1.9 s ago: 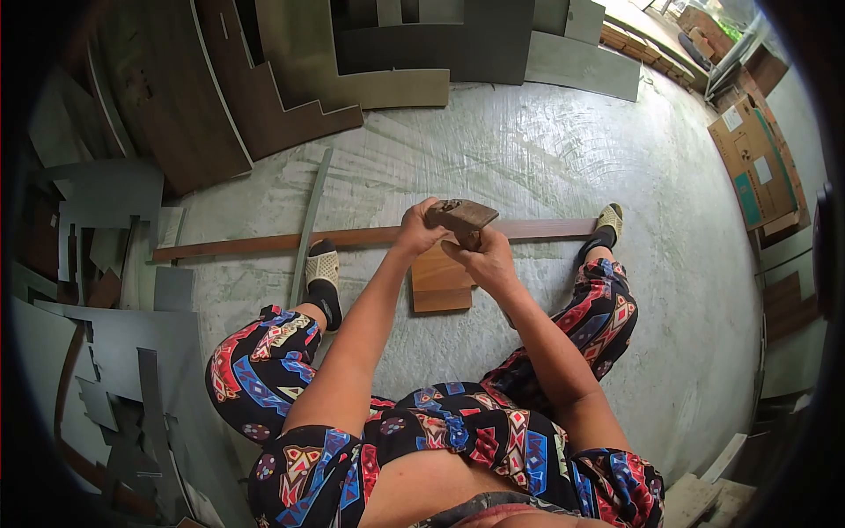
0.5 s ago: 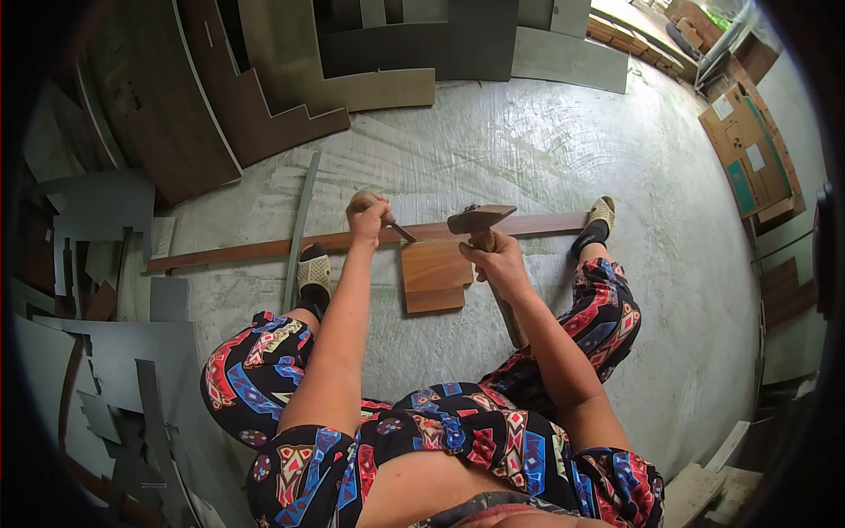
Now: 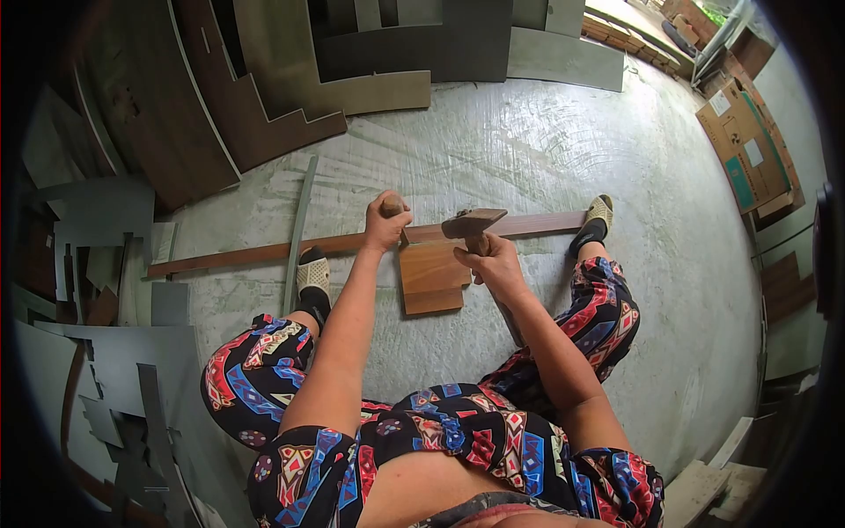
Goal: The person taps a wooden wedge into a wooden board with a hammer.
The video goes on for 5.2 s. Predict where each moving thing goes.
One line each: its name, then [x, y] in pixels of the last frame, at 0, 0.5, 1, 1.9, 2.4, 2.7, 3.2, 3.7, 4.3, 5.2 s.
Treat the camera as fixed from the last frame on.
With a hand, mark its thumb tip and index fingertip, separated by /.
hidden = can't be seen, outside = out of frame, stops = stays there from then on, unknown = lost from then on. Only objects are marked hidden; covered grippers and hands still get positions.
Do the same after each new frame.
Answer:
wooden-handled hammer: [474, 227] [444, 211] [433, 215] [438, 218] [437, 219] [435, 218] [435, 219] [436, 218] [437, 218] [465, 207]
left hand: [408, 216]/[404, 209] [422, 222]/[418, 213] [429, 224]/[418, 211] [427, 223]/[418, 215] [426, 221]/[416, 214] [427, 221]/[417, 215] [426, 225]/[418, 218] [426, 228]/[416, 218] [427, 229]/[418, 218] [400, 208]/[394, 202]
right hand: [457, 251]/[465, 251] [428, 234]/[440, 233] [424, 242]/[436, 232] [427, 246]/[438, 237] [428, 246]/[441, 241] [427, 245]/[436, 234] [428, 247]/[433, 235] [425, 247]/[432, 239] [424, 246]/[431, 242] [445, 231]/[456, 232]

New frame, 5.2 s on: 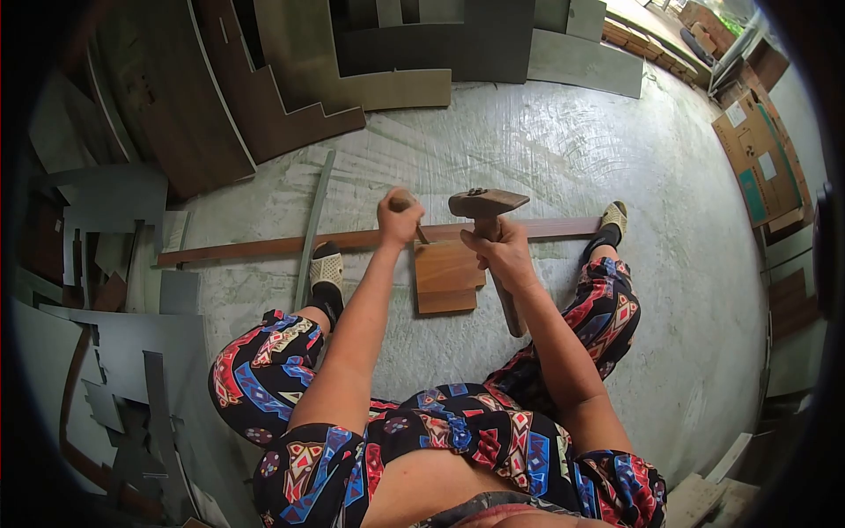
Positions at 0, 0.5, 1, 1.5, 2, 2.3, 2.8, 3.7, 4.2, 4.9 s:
wooden-handled hammer: [486, 210] [479, 212] [469, 206] [452, 203] [442, 208] [450, 207] [440, 210] [517, 225] [509, 228] [506, 228]
wooden-handled chisel: [408, 216] [401, 216] [416, 211] [419, 214] [415, 215] [417, 213] [414, 215] [435, 215] [385, 216] [414, 215]
left hand: [418, 207]/[412, 201] [412, 208]/[406, 202] [428, 214]/[421, 209] [437, 215]/[429, 207] [437, 218]/[427, 207] [436, 218]/[425, 208] [437, 215]/[427, 209] [449, 221]/[439, 211] [377, 196]/[371, 197] [425, 203]/[416, 203]
right hand: [465, 234]/[476, 235] [458, 236]/[472, 240] [447, 230]/[458, 228] [432, 230]/[442, 224] [432, 236]/[445, 227] [432, 234]/[445, 224] [430, 239]/[442, 230] [495, 247]/[506, 251] [488, 253]/[496, 253] [488, 251]/[498, 253]

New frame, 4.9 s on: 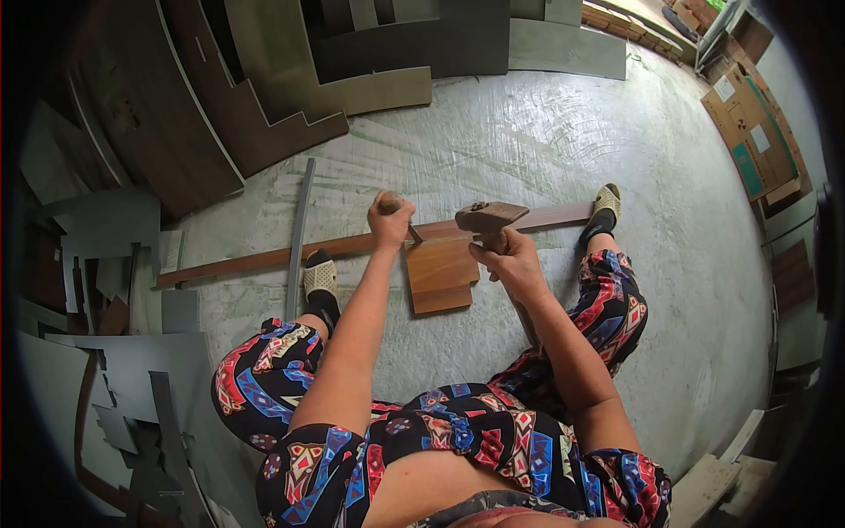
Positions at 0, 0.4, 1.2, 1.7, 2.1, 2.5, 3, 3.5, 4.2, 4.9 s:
wooden-handled hammer: [490, 222] [446, 199] [448, 211] [448, 215] [445, 217] [489, 216] [498, 226] [486, 211] [454, 220] [456, 224]
wooden-handled chisel: [400, 216] [418, 213] [422, 215] [423, 215] [415, 218] [383, 223] [412, 215] [422, 217] stops
left hand: [410, 203]/[401, 203] [438, 209]/[425, 207] [442, 215]/[430, 206] [442, 217]/[429, 210] [435, 224]/[425, 217] [383, 205]/[376, 206] [428, 213]/[420, 212] [437, 215]/[426, 212] [444, 214]/[433, 211] [444, 220]/[434, 215]
right hand: [473, 247]/[484, 247] [432, 225]/[444, 224] [433, 238]/[446, 231] [437, 241]/[449, 231] [435, 245]/[444, 243] [469, 238]/[479, 243] [479, 249]/[486, 251] [463, 236]/[471, 238] [444, 246]/[456, 237] [448, 249]/[457, 244]

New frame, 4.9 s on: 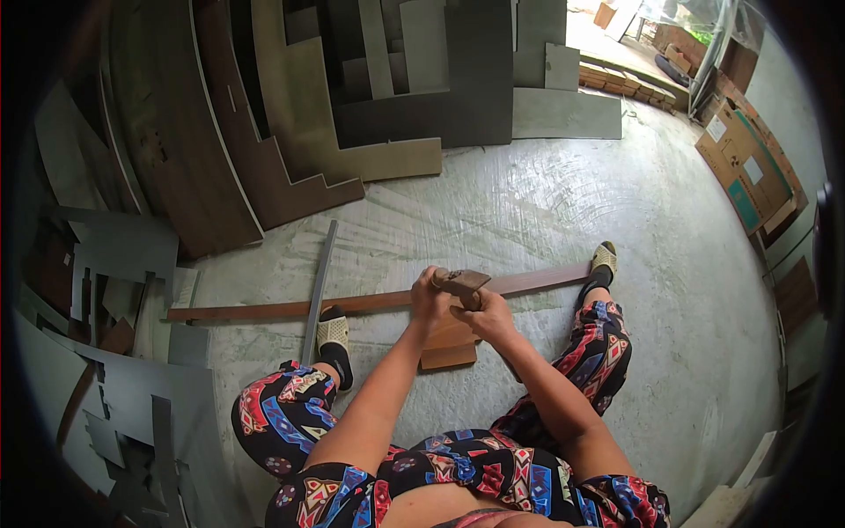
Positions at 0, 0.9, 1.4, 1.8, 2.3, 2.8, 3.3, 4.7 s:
right hand: [456, 307]/[464, 303] [455, 313]/[465, 304] [451, 314]/[460, 311] [456, 307]/[460, 303] [456, 319]/[467, 320] [455, 320]/[460, 310] [456, 320]/[463, 312] [463, 314]/[474, 307]

